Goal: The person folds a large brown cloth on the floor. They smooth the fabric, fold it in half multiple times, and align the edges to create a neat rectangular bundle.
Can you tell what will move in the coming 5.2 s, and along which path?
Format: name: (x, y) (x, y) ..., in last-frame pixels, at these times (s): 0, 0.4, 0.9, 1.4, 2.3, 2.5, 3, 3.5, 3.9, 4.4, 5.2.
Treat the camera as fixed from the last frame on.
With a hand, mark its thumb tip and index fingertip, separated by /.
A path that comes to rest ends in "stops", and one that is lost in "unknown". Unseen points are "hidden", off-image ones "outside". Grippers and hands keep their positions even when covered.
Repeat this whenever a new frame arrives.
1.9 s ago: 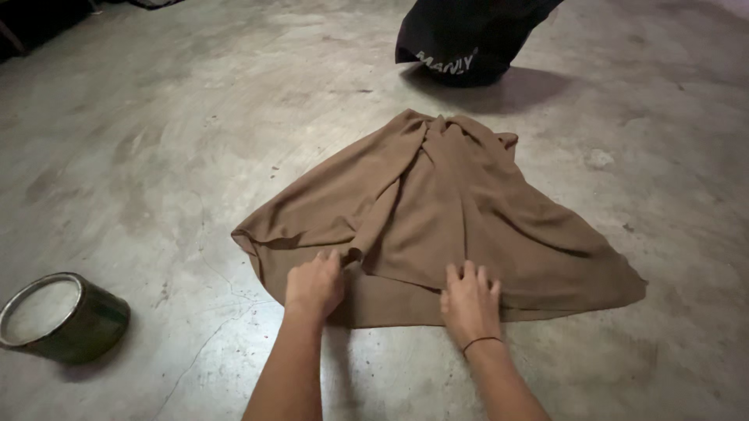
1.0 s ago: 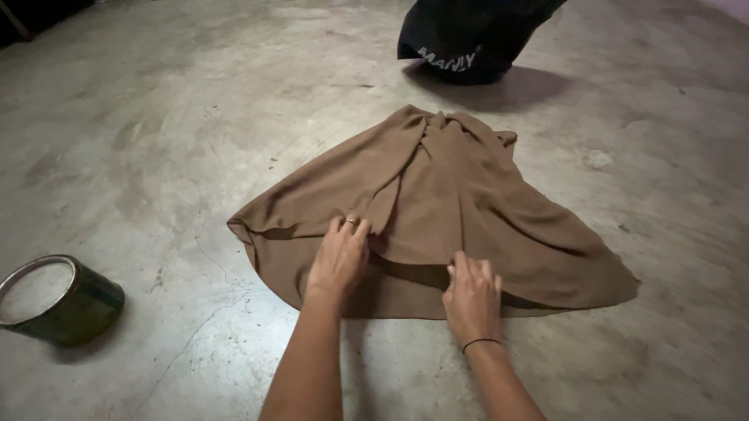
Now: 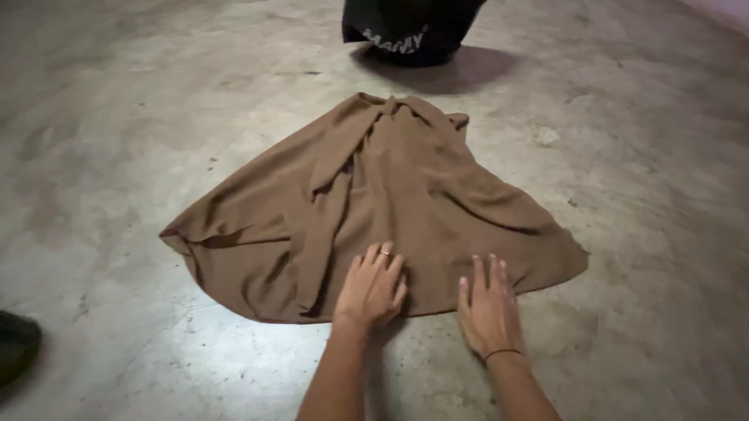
large brown cloth: (380, 218) (390, 215) (401, 222) (440, 225) (427, 240) (425, 241) (407, 240) (400, 236) (394, 236) (375, 232) (377, 238)
left hand: (402, 282)/(395, 264) (430, 269)/(413, 244) (511, 271)/(492, 241) (484, 260)/(487, 233) (319, 244)/(310, 239) (286, 239)/(280, 223) (204, 245)/(189, 208) (183, 236)/(193, 237) (183, 225)/(185, 226) (139, 267)/(157, 253) (179, 289)/(153, 284)
right hand: (464, 279)/(480, 256) (487, 270)/(509, 246) (528, 262)/(553, 243) (490, 248)/(516, 228) (375, 252)/(392, 231) (369, 256)/(390, 233) (347, 281)/(385, 238) (277, 293)/(299, 247) (311, 284)/(314, 258) (289, 303)/(273, 292) (261, 297)/(270, 280)

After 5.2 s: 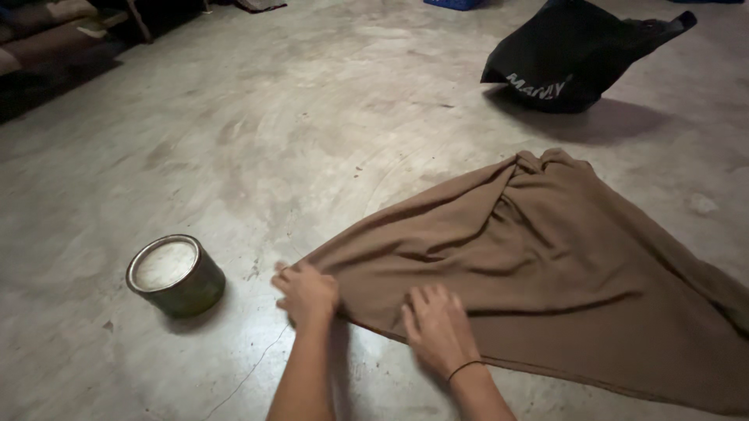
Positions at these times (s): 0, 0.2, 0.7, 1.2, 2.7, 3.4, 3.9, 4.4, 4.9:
large brown cloth: (532, 281) (539, 281) (574, 287) (607, 305) (736, 357) (714, 338) (714, 334) (703, 324) (700, 340)
left hand: (323, 279)/(300, 268) (396, 286)/(377, 242) (491, 292)/(462, 241) (577, 303)/(534, 280) (634, 367)/(637, 335) (600, 347)/(596, 342) (607, 313)/(608, 303) (521, 203)/(515, 207) (481, 220)/(480, 226)
right hand: (405, 310)/(413, 295) (446, 298)/(487, 268) (520, 327)/(555, 290) (626, 365)/(641, 335) (666, 335)/(695, 319) (671, 395)/(701, 363) (655, 333)/(675, 330) (560, 303)/(566, 295) (530, 296)/(540, 282)

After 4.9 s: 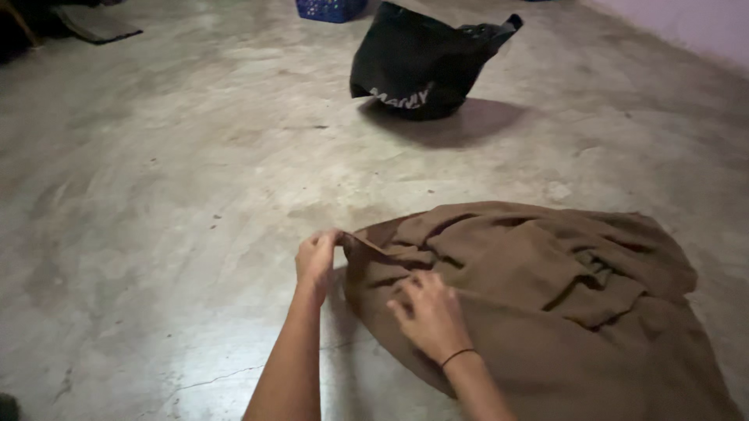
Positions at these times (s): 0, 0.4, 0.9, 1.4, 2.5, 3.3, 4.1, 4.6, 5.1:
large brown cloth: (544, 306) (530, 306) (487, 307) (488, 310) (489, 321) (481, 342) (481, 347) (486, 349) (483, 335)
left hand: (336, 233)/(341, 239) (282, 293)/(280, 289) (287, 295)/(279, 263) (371, 330)/(372, 307) (371, 280)/(359, 276) (395, 281)/(385, 275) (407, 275)/(398, 274) (335, 258)/(344, 264) (425, 291)/(394, 269)
right hand: (391, 306)/(401, 287) (374, 324)/(391, 294) (357, 292)/(354, 266) (412, 339)/(415, 285) (410, 287)/(417, 277) (431, 314)/(439, 281) (468, 312)/(453, 292) (461, 220)/(464, 218) (462, 216)/(465, 218)

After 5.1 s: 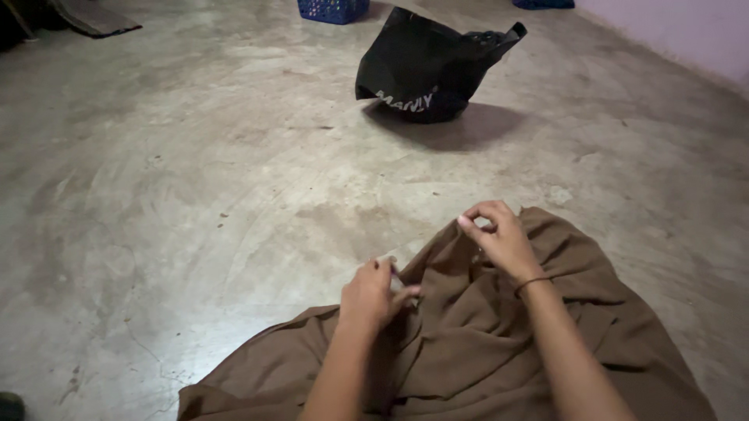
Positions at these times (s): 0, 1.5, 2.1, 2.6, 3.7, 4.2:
large brown cloth: (480, 337) (480, 343) (491, 326) (504, 318) (473, 327) (447, 328)
left hand: (422, 292)/(391, 269) (386, 291)/(355, 261) (448, 278)/(433, 257) (451, 283)/(424, 258) (374, 312)/(354, 318) (270, 332)/(254, 315)
right hand: (462, 218)/(463, 219) (479, 289)/(496, 285) (487, 276)/(509, 256) (535, 248)/(571, 240) (442, 248)/(443, 240) (382, 213)/(391, 190)

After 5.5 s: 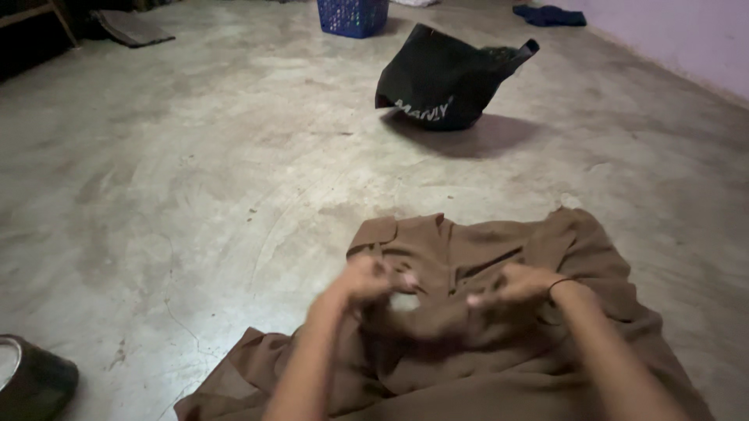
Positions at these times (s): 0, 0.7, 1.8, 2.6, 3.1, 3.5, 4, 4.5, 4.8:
large brown cloth: (468, 339) (467, 301) (488, 311) (464, 306) (470, 307) (459, 291) (474, 305) (451, 309) (455, 303)
left hand: (412, 285)/(393, 288) (398, 265)/(386, 256) (372, 212)/(381, 212) (340, 206)/(338, 197) (346, 207)/(333, 205) (383, 162)/(357, 122) (467, 316)/(457, 268) (443, 307)/(421, 290) (452, 272)/(437, 267)
right hand: (479, 303)/(498, 287) (478, 252)/(484, 243) (383, 209)/(382, 208) (383, 254)/(408, 242) (489, 238)/(493, 231) (465, 188)/(496, 151) (494, 289)/(533, 264) (472, 338)/(505, 312) (531, 279)/(533, 262)

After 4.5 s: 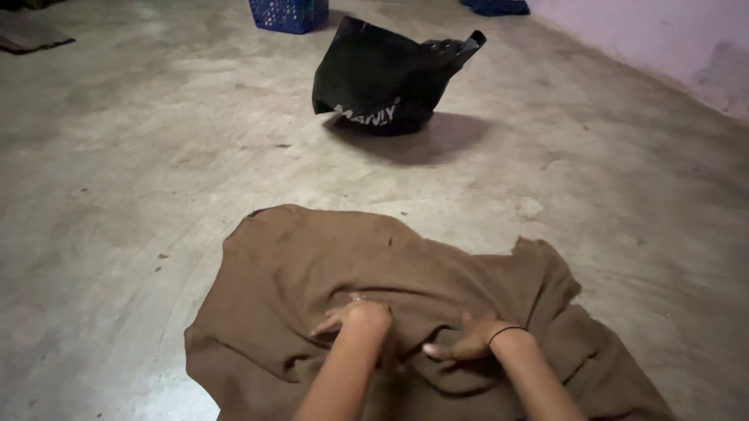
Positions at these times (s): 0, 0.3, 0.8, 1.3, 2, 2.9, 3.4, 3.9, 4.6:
large brown cloth: (410, 322) (412, 315) (417, 303) (417, 304) (435, 304) (430, 301) (453, 312) (498, 348) (542, 383)
left hand: (399, 323)/(375, 305) (405, 283)/(390, 278) (388, 264)/(377, 248) (386, 246)/(376, 239) (453, 298)/(422, 255) (418, 252)/(403, 198) (437, 272)/(437, 248) (483, 304)/(462, 271) outside/(566, 391)
right hand: (434, 352)/(468, 314) (488, 278)/(489, 259) (521, 278)/(525, 258) (561, 238)/(567, 236) (492, 289)/(521, 272) (471, 244)/(506, 226) (469, 276)/(487, 246) (633, 361)/(672, 353) outside

